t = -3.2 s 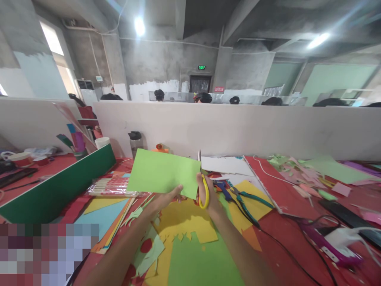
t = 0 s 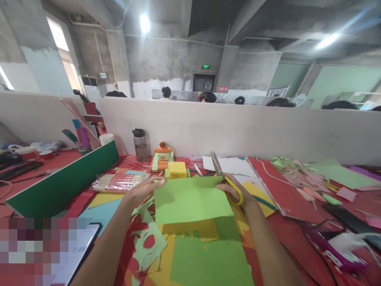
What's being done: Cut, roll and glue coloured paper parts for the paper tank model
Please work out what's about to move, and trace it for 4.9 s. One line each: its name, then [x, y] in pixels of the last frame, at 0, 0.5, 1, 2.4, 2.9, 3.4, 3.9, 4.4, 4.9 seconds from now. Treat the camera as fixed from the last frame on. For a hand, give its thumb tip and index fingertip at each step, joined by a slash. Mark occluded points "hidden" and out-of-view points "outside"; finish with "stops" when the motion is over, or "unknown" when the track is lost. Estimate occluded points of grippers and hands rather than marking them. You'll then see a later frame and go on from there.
light green paper sheet: [192, 199] [191, 215] [172, 160] [163, 155] stops
yellow-handled scissors: [226, 180] [220, 182] [211, 181] [197, 189] stops
left hand: [162, 181]/[167, 182] [174, 216]/[175, 215] [170, 170]/[170, 168] stops
right hand: [217, 185]/[214, 179] [212, 185]/[211, 180] [208, 179]/[203, 180] [188, 191]/[192, 194] stops

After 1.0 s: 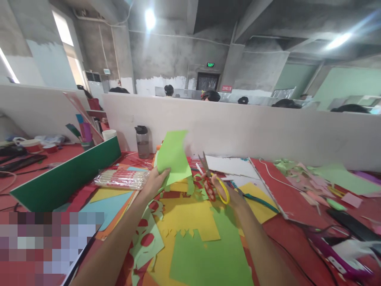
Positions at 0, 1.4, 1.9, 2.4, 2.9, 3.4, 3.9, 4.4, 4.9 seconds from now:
light green paper sheet: [174, 157] [165, 152] stops
yellow-handled scissors: [213, 180] [198, 188] [198, 187] [199, 188] [199, 188] [198, 188] stops
right hand: [211, 178]/[204, 179] [190, 189]/[193, 192] [191, 188]/[194, 193] [190, 188]/[194, 193] [191, 186]/[194, 193] [190, 187]/[195, 193] [189, 187]/[196, 192] [189, 186]/[192, 190] [187, 186]/[192, 188]

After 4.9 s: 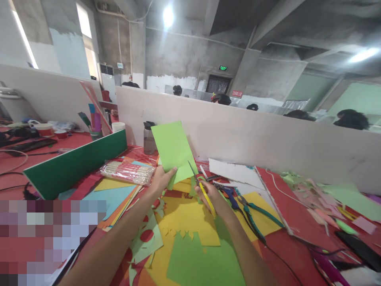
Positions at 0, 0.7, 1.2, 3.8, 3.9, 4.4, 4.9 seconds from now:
light green paper sheet: [174, 151] [176, 152] [178, 153] [181, 163] [181, 163] [178, 166] [181, 171]

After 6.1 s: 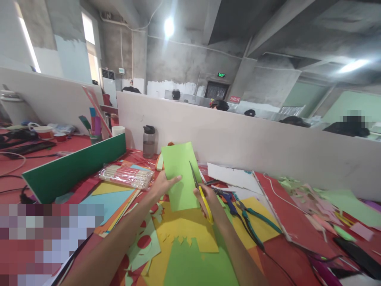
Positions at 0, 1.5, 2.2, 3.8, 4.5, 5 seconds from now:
light green paper sheet: [181, 176] [183, 184] [185, 188] [183, 191] [184, 197] [184, 198]
left hand: [182, 176]/[181, 172] [182, 175]/[183, 174] [184, 178]/[185, 175] [181, 174]/[183, 176] [184, 177]/[186, 178] [185, 180]/[188, 179]

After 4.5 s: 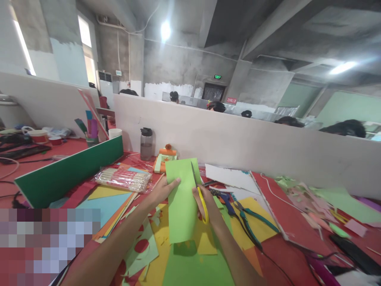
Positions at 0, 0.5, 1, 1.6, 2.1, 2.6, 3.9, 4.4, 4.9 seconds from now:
light green paper sheet: [182, 199] [182, 200] [182, 203] [182, 204] [182, 204] [155, 175] [192, 223] [187, 223] [185, 222]
yellow-handled scissors: [199, 191] [201, 192] [202, 192] [204, 192] [213, 190] [191, 228] [210, 238] stops
left hand: [181, 179]/[184, 179] [183, 182]/[186, 181] [184, 185]/[184, 190] [185, 186]/[186, 192] [181, 182]/[183, 181] [160, 166]/[160, 170] [187, 188]/[191, 185] [187, 191]/[189, 186] [187, 193]/[188, 188]
right hand: [191, 186]/[191, 193] [192, 186]/[192, 191] [194, 185]/[193, 191] [196, 184]/[194, 189] [211, 182]/[203, 185] [195, 238]/[189, 227] [198, 196]/[189, 188] [193, 197]/[190, 180] [192, 194]/[189, 188]

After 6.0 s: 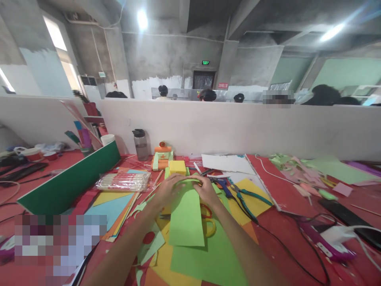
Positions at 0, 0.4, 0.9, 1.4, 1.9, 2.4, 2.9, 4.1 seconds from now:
light green paper sheet: [186, 212] [184, 212] [183, 216] [186, 211] [182, 211] [186, 210] [184, 205] [182, 199]

